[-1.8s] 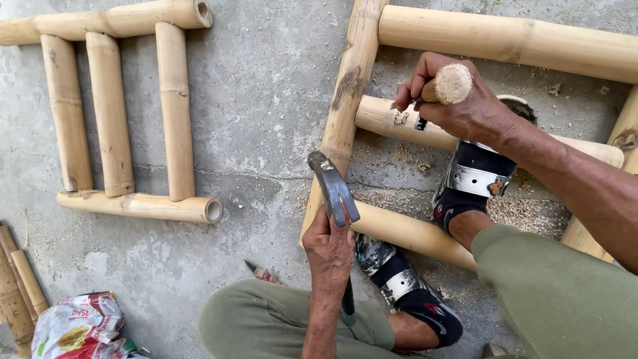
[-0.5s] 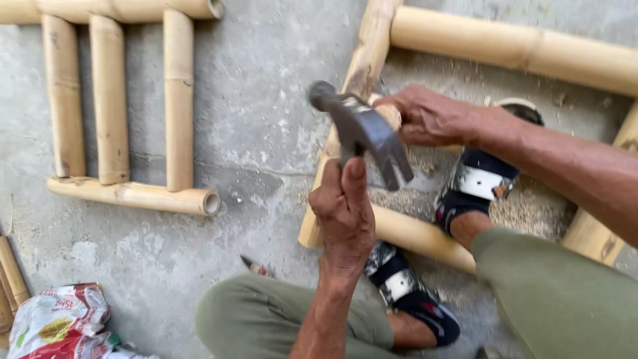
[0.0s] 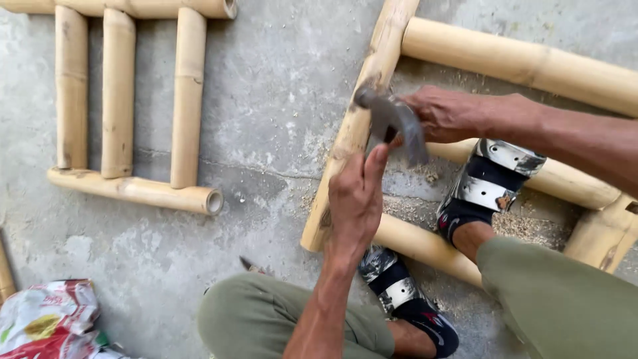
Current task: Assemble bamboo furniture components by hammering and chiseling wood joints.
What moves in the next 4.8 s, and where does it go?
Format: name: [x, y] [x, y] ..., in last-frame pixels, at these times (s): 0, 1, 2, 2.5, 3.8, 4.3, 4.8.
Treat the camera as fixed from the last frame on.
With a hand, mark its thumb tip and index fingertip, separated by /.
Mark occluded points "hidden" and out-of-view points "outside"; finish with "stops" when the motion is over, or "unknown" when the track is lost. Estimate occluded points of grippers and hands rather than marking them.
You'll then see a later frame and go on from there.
steel claw hammer: [384, 135] [339, 191] [374, 169] [468, 89] [436, 103] [479, 76] [444, 100]
wooden-handled chisel: [401, 98] [409, 56] [452, 67] [454, 67] [486, 71] [477, 78] [470, 85]
left hand: [384, 149]/[370, 174] [330, 192]/[350, 211] [369, 170]/[381, 196] [488, 102]/[435, 126] [441, 113]/[412, 150] [495, 88]/[441, 123] [448, 116]/[412, 148]
right hand: [397, 132]/[390, 118] [374, 81]/[389, 82] [418, 71]/[425, 82] [426, 73]/[436, 84] [456, 74]/[462, 86] [447, 70]/[446, 70] [440, 84]/[446, 93]

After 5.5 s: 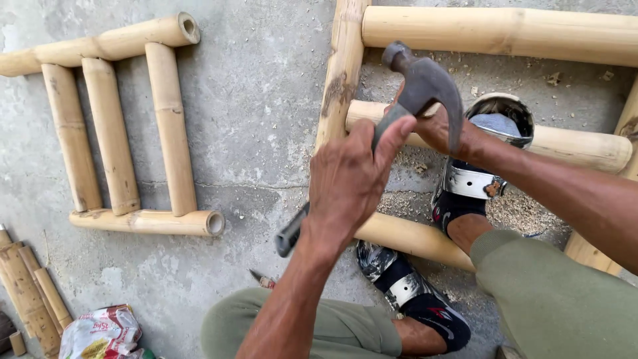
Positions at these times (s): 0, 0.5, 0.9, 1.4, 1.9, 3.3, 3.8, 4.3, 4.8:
steel claw hammer: [396, 120] [349, 152] [357, 154] [366, 155] [368, 149] [426, 137] [395, 141] [353, 185] [352, 188]
wooden-handled chisel: [429, 108] [426, 54] [421, 70] [435, 76] [437, 75] [427, 111] [429, 89] [431, 63] [439, 76]
left hand: [408, 128]/[372, 158] [346, 166]/[341, 198] [356, 170]/[351, 200] [364, 171]/[359, 201] [370, 163]/[364, 192] [449, 158]/[401, 171] [410, 156]/[372, 177] [348, 196]/[356, 222] [348, 199]/[360, 219]
right hand: [388, 101]/[393, 103] [425, 3]/[418, 18] [408, 68]/[411, 69] [411, 70]/[418, 78] [411, 70]/[422, 81] [393, 122]/[405, 127] [386, 127]/[397, 125] [416, 43]/[423, 48] [413, 65]/[427, 76]

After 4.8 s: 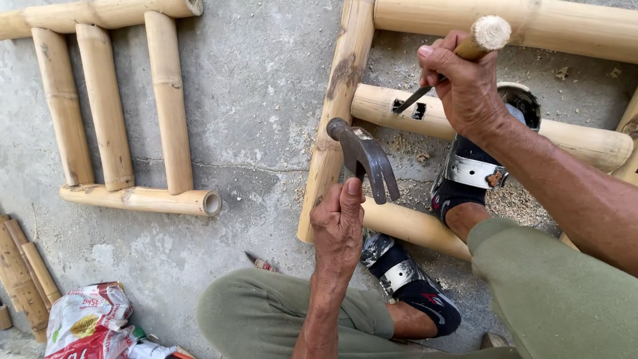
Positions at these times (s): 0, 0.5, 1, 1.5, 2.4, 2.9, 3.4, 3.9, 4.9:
steel claw hammer: [357, 174] [357, 174] [382, 140] [377, 145] [354, 136] [380, 107] [385, 109] [360, 127] [378, 110]
wooden-handled chisel: [451, 65] [451, 67] [432, 79] [447, 33] [412, 58] [424, 50] [437, 41] [450, 33] [436, 55]
left hand: [353, 184]/[362, 206] [353, 185]/[360, 211] [384, 161]/[379, 181] [382, 168]/[374, 194] [356, 150]/[355, 180] [392, 121]/[370, 151] [395, 124]/[373, 155] [358, 140]/[358, 175] [378, 129]/[367, 168]
right hand: [425, 52]/[438, 64] [421, 62]/[437, 73] [397, 87]/[407, 82] [429, 6]/[435, 23] [381, 57]/[389, 68] [371, 86]/[377, 93] [383, 93]/[378, 96] [436, 0]/[445, 20] [402, 55]/[408, 68]

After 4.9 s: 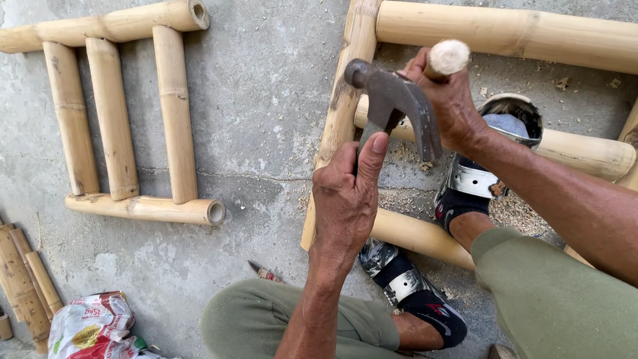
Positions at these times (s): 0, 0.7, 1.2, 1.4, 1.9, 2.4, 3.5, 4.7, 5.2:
steel claw hammer: [379, 125] [380, 120] [395, 130] [380, 124] [339, 238] [360, 247] [364, 244] [362, 235] [365, 216]
wooden-handled chisel: [435, 70] [432, 64] [444, 50] [449, 44] [376, 190] [379, 193] [386, 193] [381, 175] [388, 131]
left hand: [379, 143]/[369, 180] [385, 134]/[375, 173] [408, 145]/[381, 171] [384, 147]/[369, 184] [355, 236]/[348, 238] [372, 254]/[366, 259] [365, 246]/[372, 252] [367, 232]/[377, 233] [370, 226]/[373, 243]
right hand: [402, 70]/[408, 81] [399, 77]/[405, 78] [386, 126]/[388, 117] [430, 36]/[445, 56] [370, 211]/[375, 202] [369, 217]/[378, 203] [366, 206]/[380, 196] [355, 188]/[379, 178] [366, 143]/[385, 137]

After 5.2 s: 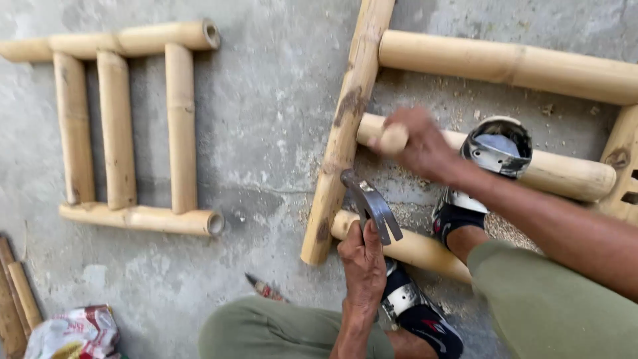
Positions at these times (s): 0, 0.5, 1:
steel claw hammer: [369, 217] [356, 221] [363, 218]
wooden-handled chisel: [392, 139] [449, 120] [463, 123]
left hand: [374, 226]/[375, 244] [359, 226]/[363, 247] [366, 223]/[366, 246]
right hand: [371, 149]/[389, 145] [436, 133]/[437, 123] [449, 137]/[449, 126]

